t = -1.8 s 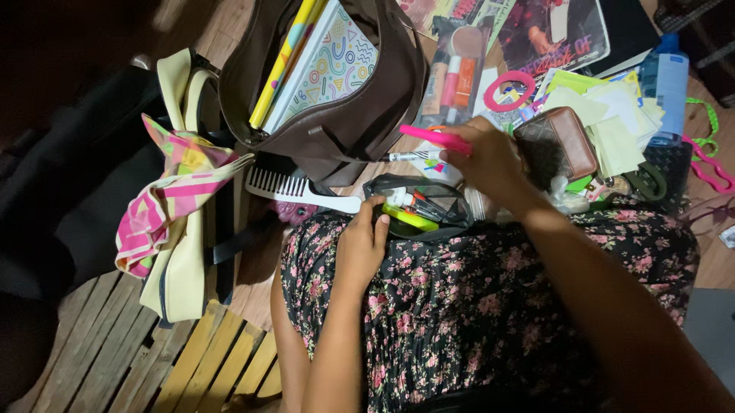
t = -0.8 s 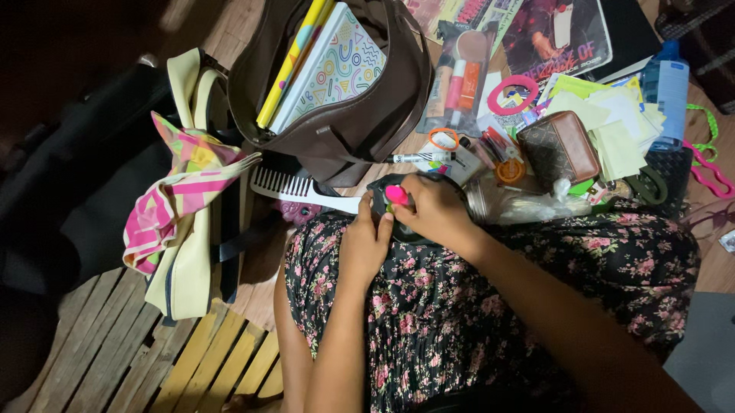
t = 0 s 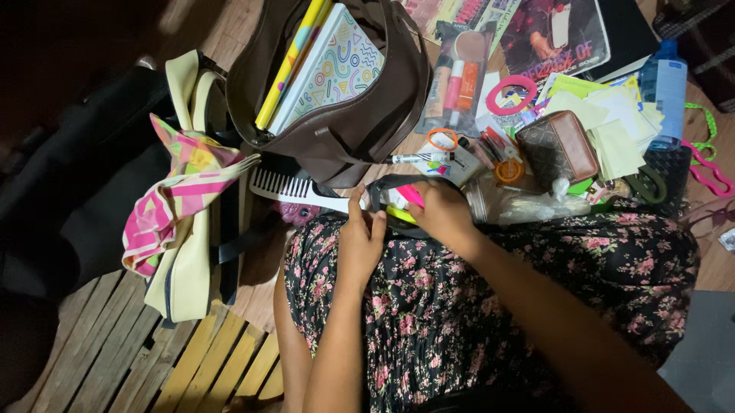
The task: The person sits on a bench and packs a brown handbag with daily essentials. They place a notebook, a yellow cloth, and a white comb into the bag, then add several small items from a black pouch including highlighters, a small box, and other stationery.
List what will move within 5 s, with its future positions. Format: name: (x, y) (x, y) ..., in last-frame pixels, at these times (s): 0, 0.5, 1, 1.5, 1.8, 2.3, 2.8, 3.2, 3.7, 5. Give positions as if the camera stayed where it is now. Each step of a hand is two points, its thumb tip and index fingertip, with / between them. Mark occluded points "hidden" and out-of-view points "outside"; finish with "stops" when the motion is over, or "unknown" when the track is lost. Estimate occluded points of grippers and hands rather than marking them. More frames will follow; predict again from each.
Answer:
black mesh pouch: (409, 206) (409, 208) (408, 207) (407, 208) (413, 211) (411, 204) (421, 208) (416, 195) (415, 187) (407, 196)
pink highlighter: (410, 195) (398, 202) (401, 205) (401, 209) (406, 203) stops
left hand: (379, 214)/(359, 188) (381, 212)/(362, 186) (385, 211)/(363, 186) (381, 221)/(384, 208) (394, 230)/(390, 200) (381, 216)/(366, 204) (390, 227)/(395, 209) (386, 212)/(383, 200) (439, 225)/(423, 207) (452, 228)/(453, 205)
right hand: (410, 204)/(416, 190) (403, 211)/(399, 193) (415, 211)/(409, 196) (422, 216)/(412, 207) (438, 247)/(446, 221) (456, 229)/(464, 220) (482, 194)/(483, 189) (480, 171)/(472, 166) (484, 169)/(476, 157) (452, 204)/(460, 164)

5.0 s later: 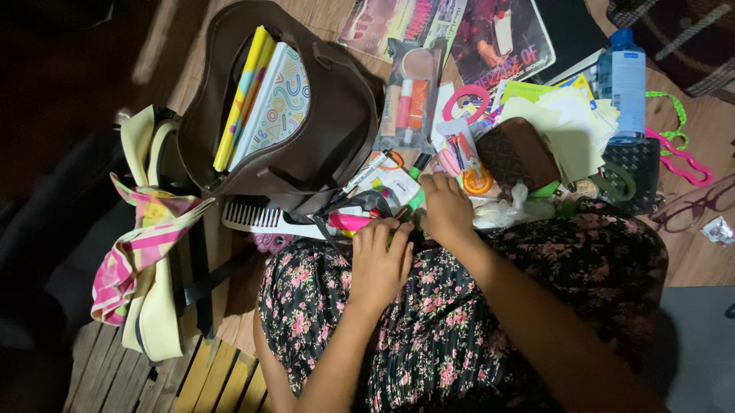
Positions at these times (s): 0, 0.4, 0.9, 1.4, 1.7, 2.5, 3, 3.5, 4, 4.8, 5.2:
green highlighter: (417, 200) (417, 200) (429, 201) (441, 202) (431, 195) (338, 241) (341, 252) (352, 251) stops
white marker with black stripes: (366, 172) (366, 172) (366, 172) (366, 172) (366, 172) (366, 172) (366, 172) (366, 172) (366, 172) (385, 155) (382, 252)
left hand: (411, 245)/(407, 223) (386, 248)/(376, 236) (375, 266)/(373, 254) (352, 276)/(345, 255) (346, 273)/(339, 252) (352, 264)/(339, 257) (357, 260)/(346, 256) (368, 263)/(357, 252) (367, 234)/(361, 232) (381, 171)/(373, 157) (364, 256)/(378, 238)
right hand: (419, 215)/(421, 175) (429, 209)/(416, 167) (433, 187)/(420, 177) (475, 194)/(471, 191) (465, 207)/(462, 193) (380, 241)/(372, 229) (372, 243)/(367, 239) (451, 210)/(466, 205) (446, 205)/(457, 196) (433, 205)/(437, 191) (437, 204)/(440, 193)

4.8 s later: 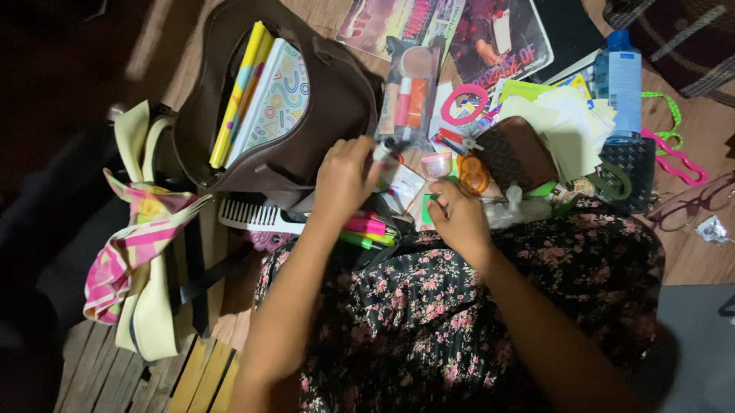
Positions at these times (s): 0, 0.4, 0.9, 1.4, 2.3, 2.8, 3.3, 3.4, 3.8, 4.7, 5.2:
black mesh pouch: (365, 227) (365, 227) (362, 225) (361, 223) (341, 237) stops
white marker with black stripes: (381, 151) (379, 248) (369, 231) (370, 231) (346, 231) stops
small green box: (428, 209) (428, 209) (428, 209) (425, 205) (420, 208) (396, 217) (392, 214) (394, 214) (402, 213) (413, 227) (399, 215)
left hand: (378, 167)/(370, 154) (361, 253)/(375, 235) (347, 240)/(355, 226) (355, 243)/(356, 226) (423, 220)/(407, 191) (391, 217)/(387, 197) (377, 213)/(376, 190) (378, 210)/(379, 189) (383, 209)/(387, 188) (390, 215)/(404, 199) (371, 209)/(382, 189)
right hand: (429, 202)/(433, 188) (433, 201)/(436, 191) (437, 205)/(442, 194) (418, 220)/(428, 197) (447, 190)/(412, 195) (421, 206)/(411, 203) (402, 226)/(403, 216) (401, 227)/(402, 214) (404, 234)/(403, 196) (422, 196)/(409, 207) (409, 224)/(406, 192)

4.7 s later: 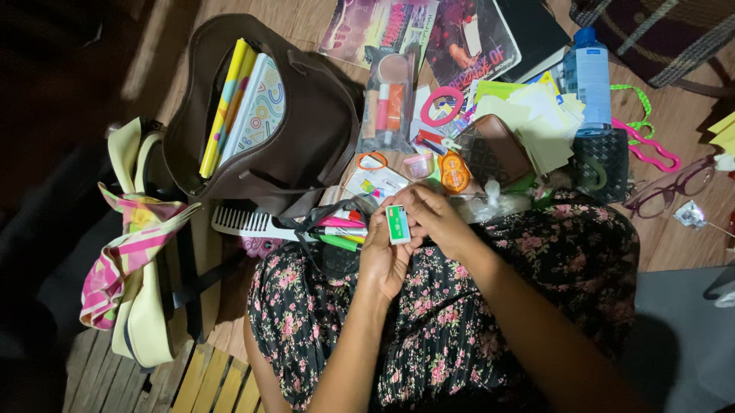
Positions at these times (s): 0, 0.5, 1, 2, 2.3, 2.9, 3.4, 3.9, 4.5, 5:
small green box: (397, 224) (383, 212) (377, 203) (376, 203) (376, 205) (376, 210) (386, 214) (399, 210) (412, 198) (382, 214)
left hand: (378, 216)/(392, 200) (360, 210)/(369, 190) (358, 208)/(353, 201) (351, 207)/(353, 198) (353, 208)/(355, 198) (354, 206)/(363, 194) (365, 206)/(375, 196) (374, 212)/(391, 205) (333, 241)/(333, 242) (373, 263)/(377, 248)
right hand: (408, 195)/(397, 206) (396, 223)/(392, 192) (394, 222)/(394, 200) (394, 225)/(401, 202) (392, 224)/(399, 209) (389, 235)/(394, 221) (386, 236)/(389, 198) (395, 230)/(398, 189) (400, 219)/(410, 180) (379, 232)/(375, 205)

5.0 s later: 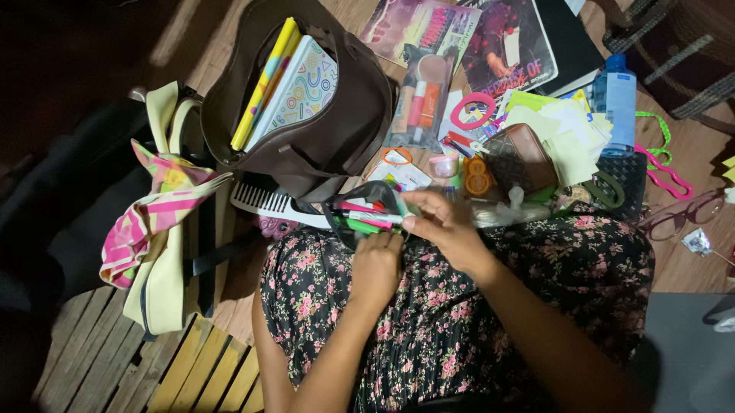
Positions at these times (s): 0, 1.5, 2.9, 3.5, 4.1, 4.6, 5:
yellow-edged sticky note pack: (399, 176) (399, 176) (399, 176) (418, 182) (369, 207) (360, 208) (362, 217)
left hand: (391, 255)/(396, 241) (360, 229)/(352, 211) (363, 227)/(354, 209) (350, 227)/(355, 210) (345, 221)/(341, 210) (345, 225)/(342, 212) (342, 221)/(336, 208)
right hand: (405, 222)/(402, 197) (389, 206)/(388, 203) (420, 183)/(419, 164) (425, 183)/(431, 171) (390, 214)/(399, 207) (382, 212)/(380, 205) (392, 220)/(381, 209)

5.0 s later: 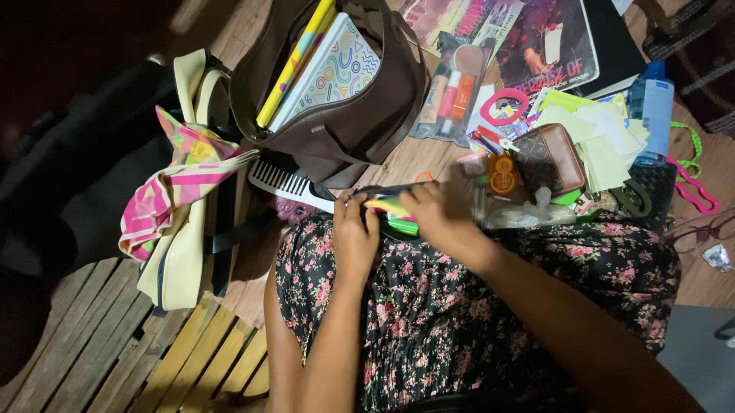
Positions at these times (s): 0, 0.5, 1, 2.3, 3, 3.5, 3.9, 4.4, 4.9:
black mesh pouch: (400, 212) (399, 212) (402, 216) (402, 221) (403, 213) (416, 205) (420, 208) (415, 214) (404, 222)
yellow-edged sticky note pack: (388, 206) (396, 202) (391, 193) (396, 197) (408, 192) (423, 182) (453, 170) (450, 177) (465, 185)
left hand: (370, 209)/(363, 195) (389, 223)/(385, 211) (401, 226)/(397, 213) (361, 237)/(375, 218) (370, 213)/(360, 189) (409, 202)/(407, 195) (411, 198)/(410, 198) (411, 206)/(410, 196) (391, 221)/(395, 221)
right hand: (419, 212)/(410, 200) (410, 211)/(409, 194) (404, 199)/(405, 189) (401, 210)/(399, 196) (415, 205)/(427, 197) (437, 193)/(441, 178) (469, 186)/(472, 176) (462, 191)/(465, 178) (475, 196)/(476, 194)

